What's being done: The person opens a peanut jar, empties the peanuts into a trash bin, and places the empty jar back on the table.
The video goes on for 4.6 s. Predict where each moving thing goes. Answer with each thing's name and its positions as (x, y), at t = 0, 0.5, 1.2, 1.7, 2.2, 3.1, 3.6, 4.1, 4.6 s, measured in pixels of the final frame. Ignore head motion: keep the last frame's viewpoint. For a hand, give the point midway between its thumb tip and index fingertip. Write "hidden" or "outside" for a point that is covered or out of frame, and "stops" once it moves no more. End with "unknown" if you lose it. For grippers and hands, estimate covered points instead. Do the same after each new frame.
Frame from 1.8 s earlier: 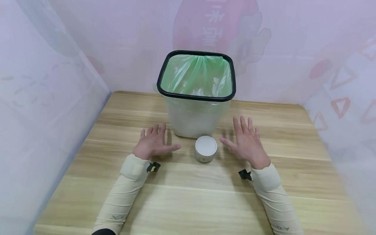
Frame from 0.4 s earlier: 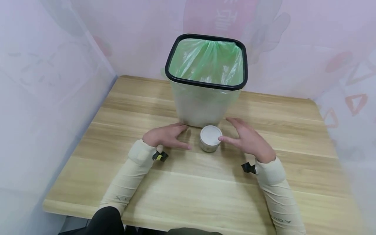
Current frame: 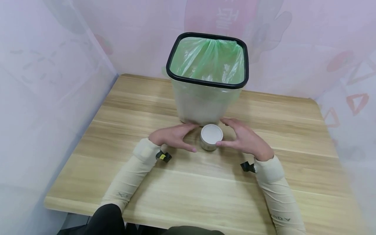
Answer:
left hand: (194, 137) (202, 138) (208, 138) (208, 138) (209, 138) (209, 136) (210, 135) (210, 138) (212, 141)
right hand: (214, 131) (209, 135) (207, 137) (205, 138) (206, 137) (206, 135) (206, 134) (206, 136) (207, 138)

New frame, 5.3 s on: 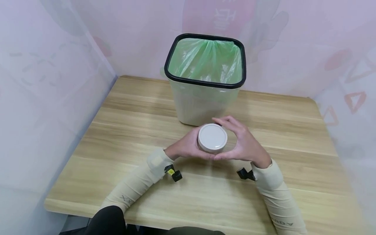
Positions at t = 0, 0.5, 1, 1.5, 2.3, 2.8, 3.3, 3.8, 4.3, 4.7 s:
clear plastic peanut jar: (211, 143) (209, 136) (209, 137) stops
round white jar lid: (212, 137) (209, 129) (211, 130) stops
left hand: (211, 142) (208, 134) (209, 134) (210, 136) stops
right hand: (208, 139) (210, 131) (207, 133) (210, 133) (214, 134) (210, 137) (210, 137) (213, 136) stops

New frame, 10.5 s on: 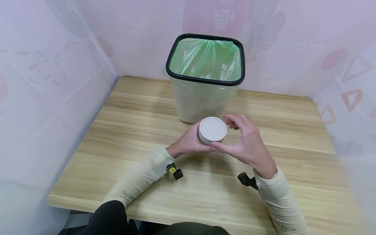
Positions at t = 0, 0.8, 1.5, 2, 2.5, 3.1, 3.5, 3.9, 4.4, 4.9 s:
round white jar lid: (213, 129) (213, 129) (213, 129) (214, 130) (214, 130) (219, 127) (223, 125) (231, 126) (242, 130) (236, 133)
right hand: (213, 132) (211, 133) (214, 131) (210, 133) (209, 132) (214, 128) (218, 127) (225, 127) (235, 131) (231, 135)

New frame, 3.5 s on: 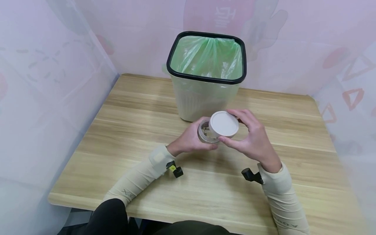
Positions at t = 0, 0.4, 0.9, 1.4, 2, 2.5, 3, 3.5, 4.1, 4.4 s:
clear plastic peanut jar: (210, 132) (210, 131) (210, 130) (210, 130) (209, 129) (209, 129) (209, 128) (199, 122) (180, 113) (172, 108)
round white jar lid: (224, 124) (232, 125) (243, 129) (237, 132) (232, 139) (232, 141) stops
left hand: (211, 133) (211, 133) (211, 133) (211, 133) (211, 133) (211, 133) (211, 130) (201, 126) (183, 116) (176, 111)
right hand: (219, 125) (226, 126) (236, 130) (232, 133) (227, 138) (226, 142) (227, 142) (226, 141) (236, 119) (242, 104)

